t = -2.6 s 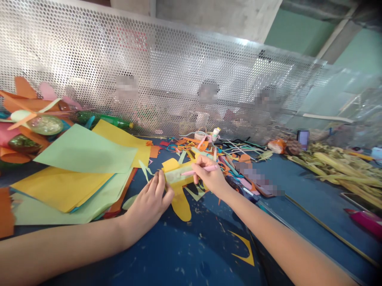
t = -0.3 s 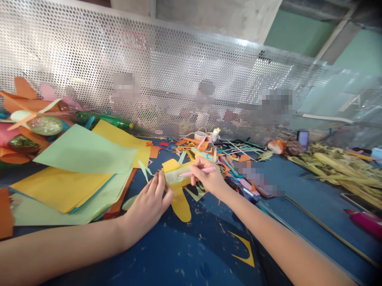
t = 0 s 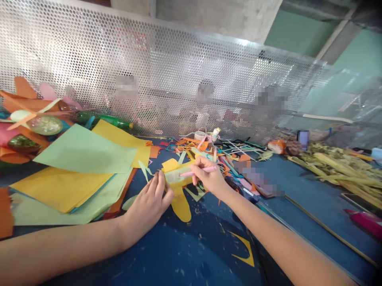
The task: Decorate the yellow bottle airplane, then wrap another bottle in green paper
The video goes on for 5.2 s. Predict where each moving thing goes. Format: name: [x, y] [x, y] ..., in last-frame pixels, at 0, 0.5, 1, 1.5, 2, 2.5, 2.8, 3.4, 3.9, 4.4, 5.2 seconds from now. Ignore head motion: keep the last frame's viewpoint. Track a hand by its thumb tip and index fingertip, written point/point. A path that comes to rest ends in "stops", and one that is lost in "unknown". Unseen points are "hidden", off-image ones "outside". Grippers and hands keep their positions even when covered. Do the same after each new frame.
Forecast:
right hand: [191, 167]/[197, 172] [190, 166]/[197, 172] [189, 167]/[195, 173] [191, 167]/[197, 173] [191, 166]/[198, 172] [190, 168]/[196, 174] [190, 167]/[197, 173] [192, 166]/[198, 172] [192, 167]/[199, 173] [193, 164]/[196, 169] [196, 161]/[202, 171]

